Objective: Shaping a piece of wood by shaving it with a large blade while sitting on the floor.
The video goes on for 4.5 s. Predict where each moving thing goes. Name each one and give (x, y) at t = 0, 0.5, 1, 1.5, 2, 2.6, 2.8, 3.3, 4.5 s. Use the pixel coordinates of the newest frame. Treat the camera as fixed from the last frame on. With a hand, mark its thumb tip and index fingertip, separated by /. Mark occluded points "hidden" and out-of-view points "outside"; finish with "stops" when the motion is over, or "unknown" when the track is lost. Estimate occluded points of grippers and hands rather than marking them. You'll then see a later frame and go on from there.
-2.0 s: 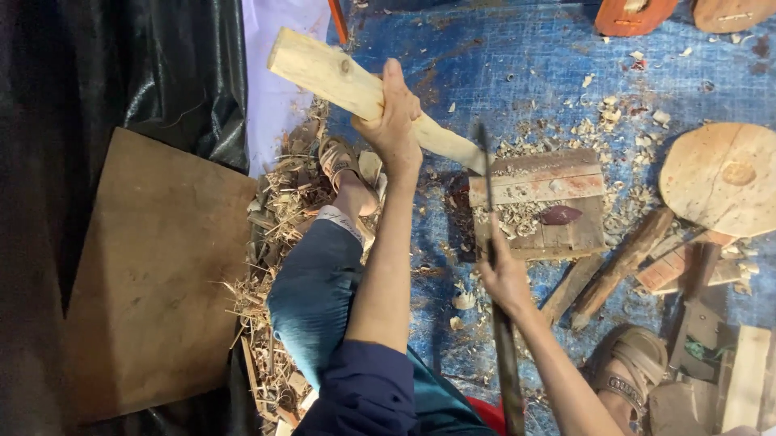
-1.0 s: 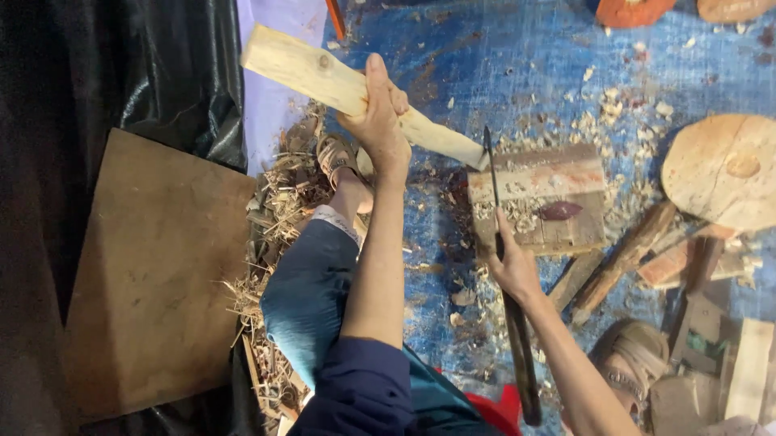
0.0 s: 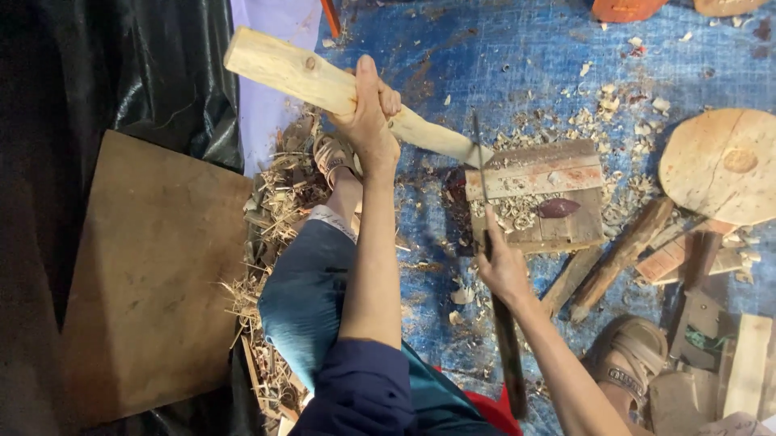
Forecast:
long pale wooden slat: (352, 96) (348, 98) (340, 100) (377, 69) (396, 65) (379, 88) (377, 84) (368, 85) (365, 91)
long-handled hooked blade (billhook): (495, 264) (493, 262) (511, 271) (492, 250) (506, 273) (475, 251) (478, 253) (487, 242) (487, 255)
left hand: (363, 64)/(369, 83) (358, 65)/(370, 80) (364, 79)/(362, 104) (398, 66)/(394, 86) (395, 49)/(410, 49) (362, 36)/(368, 42) (359, 37)/(368, 44) (358, 43)/(363, 56) (355, 49)/(364, 59)
right hand: (483, 255)/(492, 202) (483, 254)/(492, 202) (492, 247)/(514, 199) (485, 257)/(490, 206) (497, 266)/(502, 212) (471, 265)/(478, 219) (474, 264)/(478, 212) (481, 256)/(492, 208) (480, 262)/(489, 208)

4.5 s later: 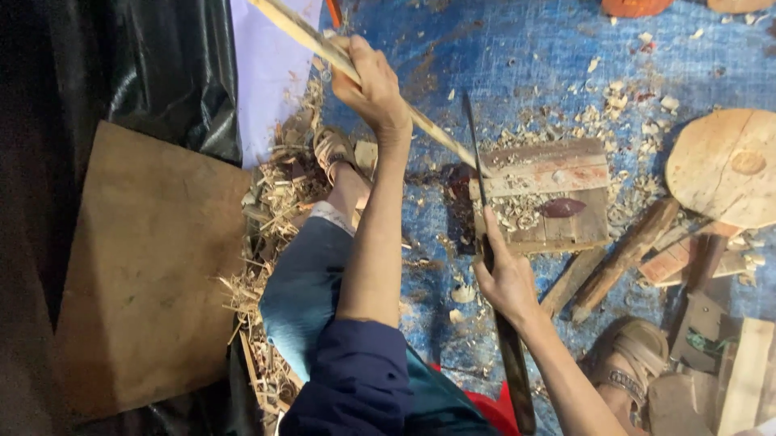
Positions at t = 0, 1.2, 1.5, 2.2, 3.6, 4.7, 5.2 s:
left hand: (361, 41)/(369, 52) (371, 37)/(386, 46) (369, 37)/(383, 52) (370, 41)/(386, 57) (375, 43)/(389, 56) (377, 49)/(389, 61) (382, 49)/(390, 66)
right hand: (481, 261)/(492, 206) (482, 258)/(493, 210) (478, 264)/(489, 210) (481, 265)/(481, 211) (469, 263)/(477, 206) (470, 263)/(477, 210) (474, 264)/(477, 214)

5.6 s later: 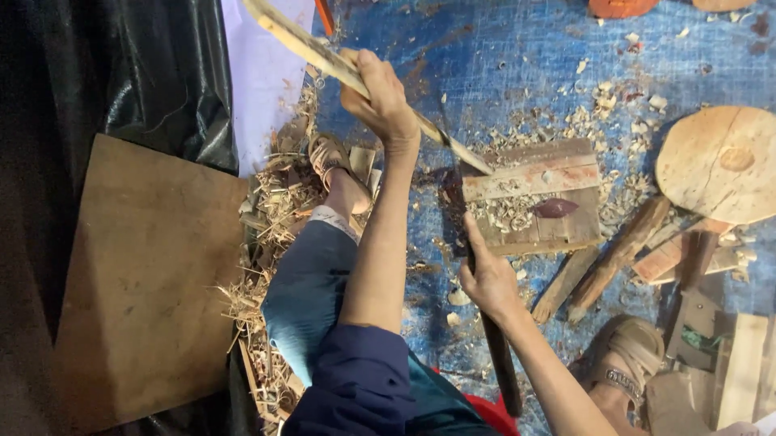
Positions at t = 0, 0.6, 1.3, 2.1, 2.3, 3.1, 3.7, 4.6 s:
long pale wooden slat: (366, 91) (363, 91) (291, 115) (320, 114) (371, 113) (370, 130) (368, 135) (364, 138)
long-handled hooked blade (billhook): (470, 254) (490, 269) (493, 257) (524, 247) (515, 253) (485, 258) (503, 267) (504, 264)
left hand: (370, 55)/(379, 71) (364, 57)/(375, 74) (295, 95)/(336, 107) (330, 111)/(378, 99) (397, 112)/(428, 80) (381, 109)/(417, 124) (384, 116)/(415, 131) (379, 117)/(410, 137)
right hand: (469, 265)/(475, 214) (481, 262)/(492, 212) (489, 255)/(486, 208) (510, 246)/(525, 195) (504, 248)/(515, 199) (481, 261)/(481, 213) (492, 263)/(498, 212) (490, 256)/(496, 204)

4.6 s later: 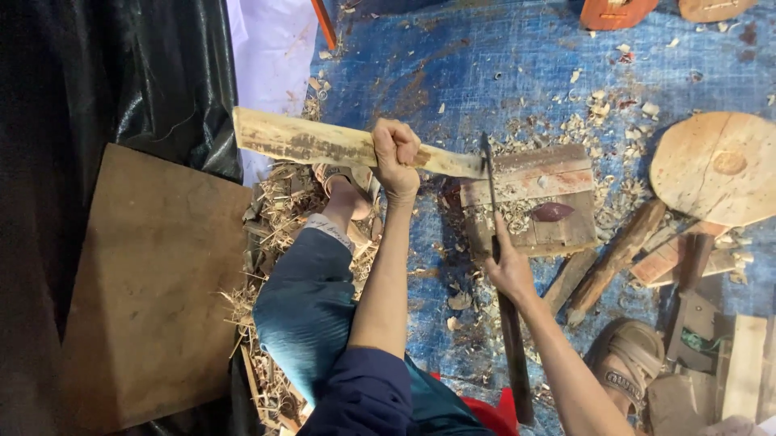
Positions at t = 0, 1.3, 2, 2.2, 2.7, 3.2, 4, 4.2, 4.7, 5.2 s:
long pale wooden slat: (363, 148) (372, 111) (365, 121) (366, 125) (361, 139) (364, 138) (369, 134) (368, 128) (364, 123) (371, 112)
long-handled hooked blade (billhook): (501, 269) (506, 264) (496, 263) (486, 265) (459, 265) (478, 260) (500, 274) (484, 271) (497, 268) (498, 236)
left hand: (376, 128)/(405, 147) (382, 123)/(395, 96) (367, 112)/(368, 92) (350, 111)/(350, 85) (343, 109)/(371, 132) (363, 112)/(381, 134) (391, 115)/(402, 141) (392, 110)/(403, 137) (390, 109)/(398, 134) (399, 103)/(399, 122)
right hand: (487, 261)/(492, 210) (490, 257)/(500, 208) (484, 255)/(490, 206) (475, 260)/(478, 208) (456, 266)/(451, 219) (475, 261)/(466, 222) (487, 269)/(489, 217) (477, 271)/(480, 218) (482, 268)/(486, 215) (488, 259)/(503, 212)

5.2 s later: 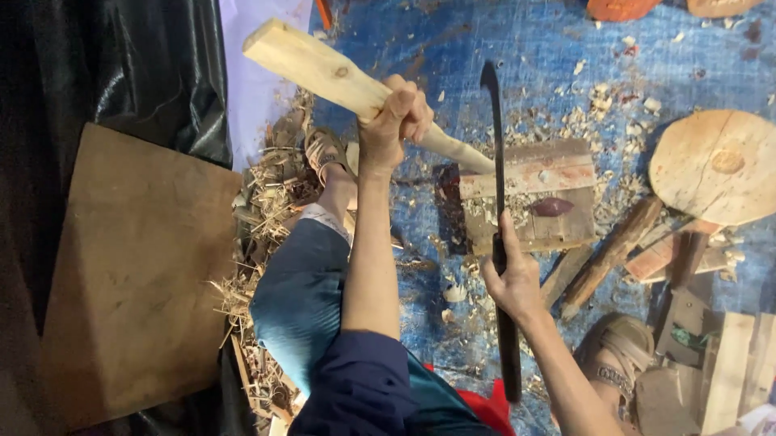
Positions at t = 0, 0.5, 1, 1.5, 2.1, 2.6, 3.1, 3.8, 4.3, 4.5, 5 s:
long pale wooden slat: (378, 104) (384, 109) (384, 105) (372, 98) (355, 92) (348, 91) (346, 115) (475, 169) (541, 191) (553, 202) (561, 193)
long-handled hooked blade (billhook): (500, 236) (494, 268) (500, 269) (502, 272) (503, 270) (497, 261) (508, 272) (528, 226) (556, 233) (562, 228) (574, 238)
left hand: (409, 96)/(406, 116) (415, 96)/(420, 127) (423, 95)/(426, 124) (401, 82)/(403, 104) (382, 76)/(382, 93) (369, 69)/(373, 90) (346, 86)/(372, 109) (346, 123)/(378, 116) (450, 145)/(401, 138) (625, 282)/(661, 223) (462, 134)/(408, 124)
right hand: (489, 259)/(506, 212) (481, 271)/(488, 214) (486, 270)/(491, 217) (488, 265)/(500, 212) (490, 259)/(496, 207) (483, 251)/(495, 201) (491, 261)/(498, 208) (503, 232)/(526, 196) (581, 207)/(574, 183) (580, 208)/(576, 183) (613, 208)/(602, 183)

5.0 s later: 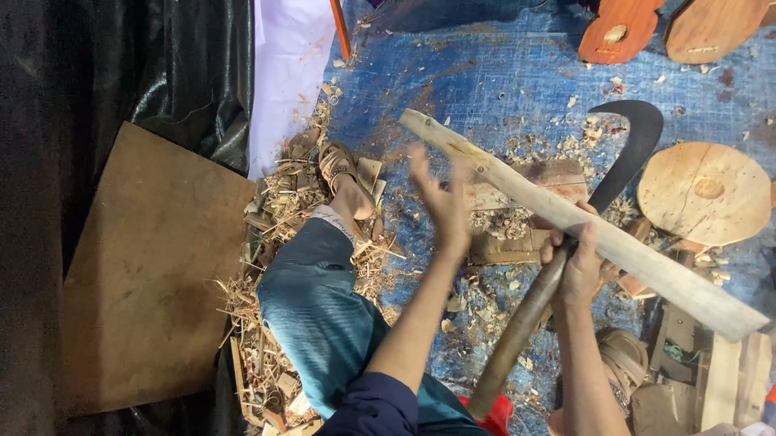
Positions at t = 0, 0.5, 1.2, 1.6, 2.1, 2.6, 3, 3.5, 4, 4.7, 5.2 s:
long pale wooden slat: (552, 210) (469, 162) (452, 109) (486, 99) (489, 98) (494, 93) (490, 94) (484, 98) (470, 87) (468, 82) (476, 95)
long-handled hooked blade (billhook): (564, 252) (555, 237) (563, 235) (540, 231) (530, 235) (549, 227) (552, 230) (514, 243) (509, 236) (504, 233) (547, 236)
left hand: (463, 151)/(414, 143) (380, 135)/(372, 124) (441, 106)/(435, 83) (481, 104)/(482, 86) (477, 101)/(479, 91) (484, 100)/(490, 84) (478, 103)/(479, 90) (470, 95)/(475, 86) (464, 88)/(461, 73) (459, 85)/(460, 69) (472, 99)/(468, 95)
right hand: (598, 223)/(588, 202) (536, 226)/(583, 187) (542, 236)/(594, 180) (519, 256)/(561, 182) (511, 259)/(539, 186) (521, 257)/(572, 191) (524, 252)/(583, 182) (497, 247)/(521, 178) (491, 253)/(514, 187) (485, 249)/(509, 186) (520, 271)/(569, 192)

